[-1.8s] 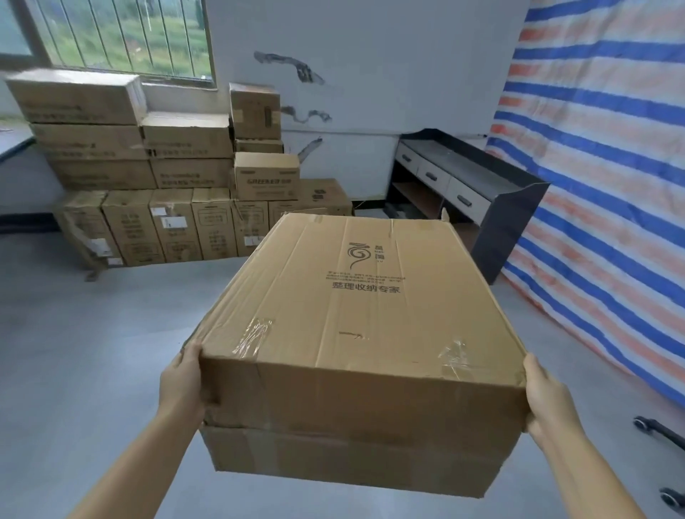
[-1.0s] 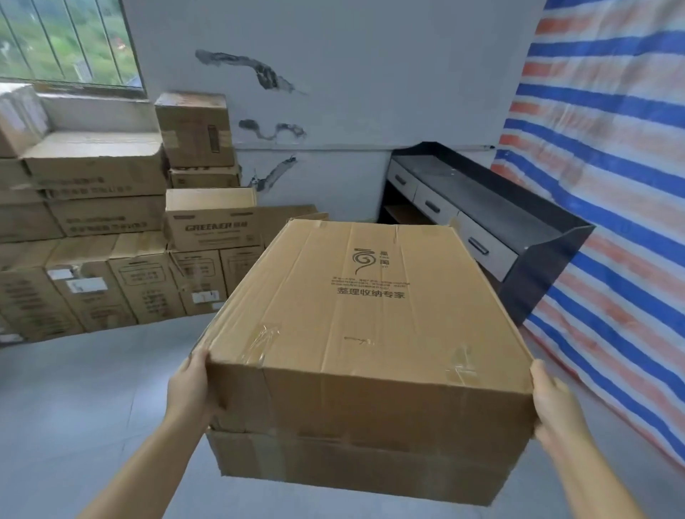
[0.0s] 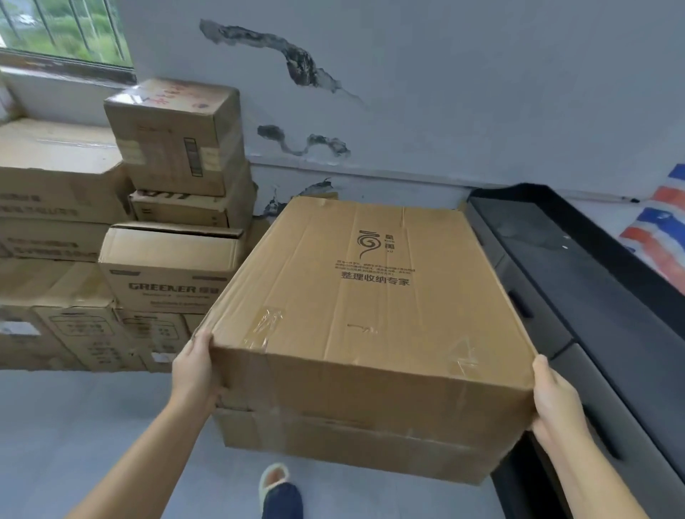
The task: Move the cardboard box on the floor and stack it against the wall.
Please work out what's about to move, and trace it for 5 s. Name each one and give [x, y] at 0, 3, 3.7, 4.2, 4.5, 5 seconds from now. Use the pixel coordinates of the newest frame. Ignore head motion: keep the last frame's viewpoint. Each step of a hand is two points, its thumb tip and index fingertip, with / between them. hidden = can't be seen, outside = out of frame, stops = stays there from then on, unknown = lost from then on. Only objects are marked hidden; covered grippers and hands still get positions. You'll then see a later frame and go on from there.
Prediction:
large cardboard box with swirl logo: [369, 316] hidden [331, 279] stops

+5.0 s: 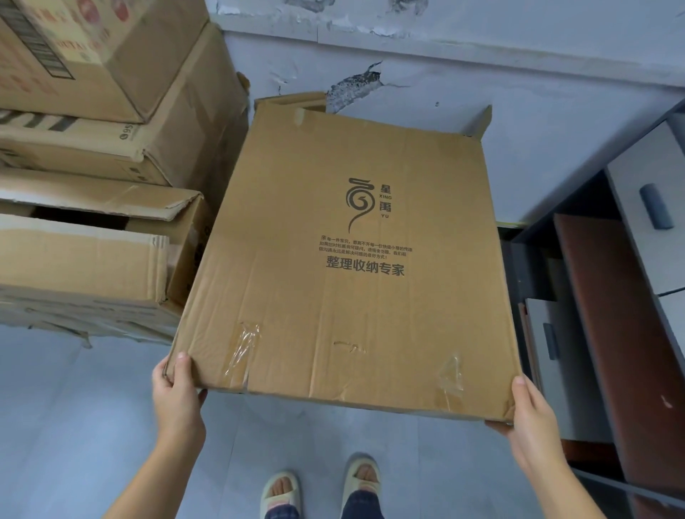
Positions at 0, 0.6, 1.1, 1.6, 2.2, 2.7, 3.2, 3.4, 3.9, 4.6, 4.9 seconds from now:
left hand: [182, 352]/[179, 347] [189, 355]/[184, 351] [182, 366]/[167, 358] [142, 379]/[145, 325] outside outside unknown
right hand: [517, 377]/[508, 368] [520, 380]/[511, 372] [542, 396]/[541, 389] [585, 407]/[580, 322] unknown

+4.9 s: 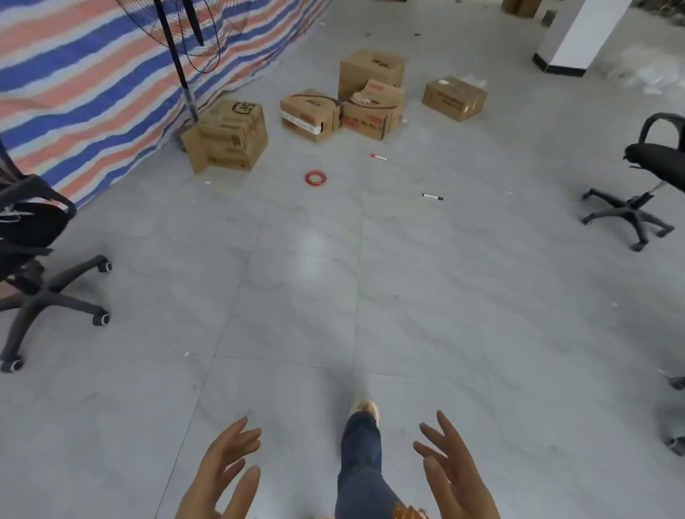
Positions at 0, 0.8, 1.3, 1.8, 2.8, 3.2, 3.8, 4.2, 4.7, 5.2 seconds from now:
SF Express cardboard box: [230, 135] [230, 135] [230, 135] [230, 135] [230, 135] [230, 135] [234, 133] [227, 129] [200, 89] [203, 52]
left hand: [265, 476]/[260, 427] [354, 160]/[345, 156] [328, 83]/[321, 81] [315, 61]/[313, 47] [231, 23]/[226, 14] [227, 43]/[220, 32] [232, 127]/[231, 136] [225, 123]/[224, 129] [205, 63]/[201, 68] [241, 24]/[237, 30]
right hand: [407, 452]/[429, 420] [417, 197]/[422, 164] [378, 109]/[380, 81] [358, 49]/[358, 49] [268, 11]/[268, 15] [256, 30]/[253, 31] [249, 102]/[252, 106] [241, 96]/[242, 101] [210, 47]/[207, 52] outside/[193, 11]

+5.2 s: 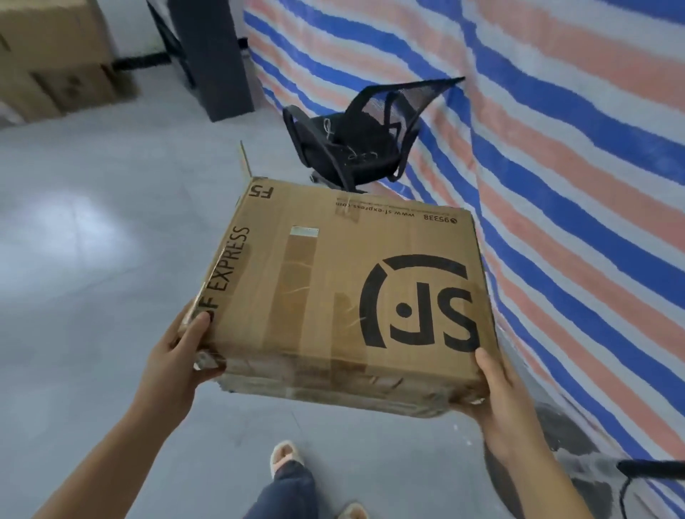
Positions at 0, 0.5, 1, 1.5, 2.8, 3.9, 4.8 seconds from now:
SF Express cardboard box: [342, 294] [132, 262] outside outside outside outside outside
left hand: [204, 312]/[210, 296] outside outside outside outside outside outside
right hand: [481, 361]/[472, 334] [224, 232]/[237, 221] outside/[9, 150] outside outside outside outside

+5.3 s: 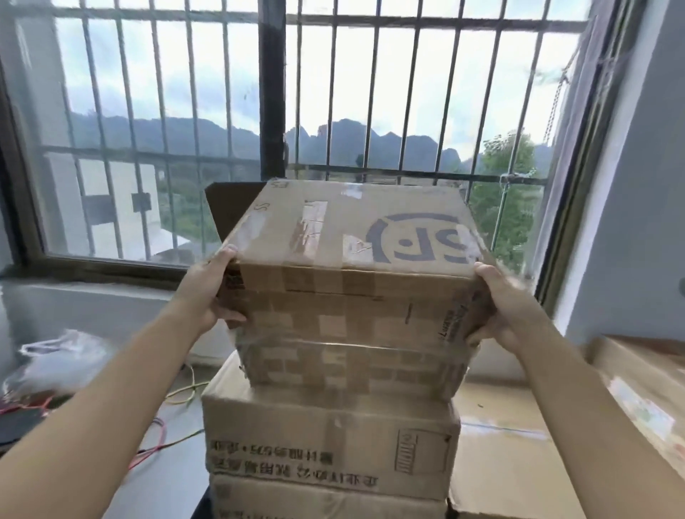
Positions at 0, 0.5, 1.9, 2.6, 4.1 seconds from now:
SF Express cardboard box: [353, 287] [341, 290] [338, 343] hidden hidden
left hand: [237, 248]/[245, 255] [254, 224]/[256, 227] outside unknown
right hand: [474, 264]/[474, 261] [425, 231]/[423, 242] outside unknown

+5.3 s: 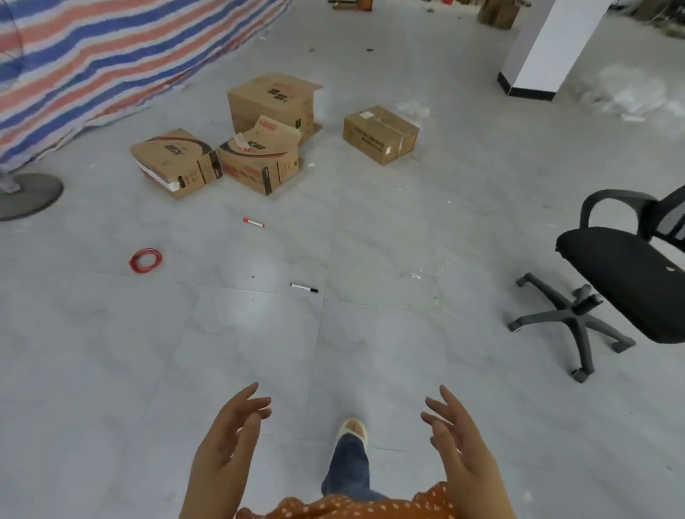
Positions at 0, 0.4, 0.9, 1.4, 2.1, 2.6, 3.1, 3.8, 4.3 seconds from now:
taped cardboard box with white label: [380, 135] [380, 135] [380, 135] [380, 135] [380, 135] [380, 135] [380, 135] [381, 135] [382, 102]
left hand: [262, 409]/[270, 380] [312, 226]/[314, 214] [304, 104]/[306, 99] [334, 57]/[332, 60] [346, 30]/[345, 28] [351, 22]/[353, 21] [356, 66]/[354, 70] [349, 118]/[348, 120] [354, 84]/[354, 83]
right hand: [440, 409]/[435, 377] [423, 247]/[423, 233] [371, 120]/[377, 123] [389, 57]/[392, 76] [385, 49]/[388, 51] [389, 24]/[393, 45] [399, 86]/[402, 92] [391, 140]/[392, 146] [404, 99]/[402, 98]

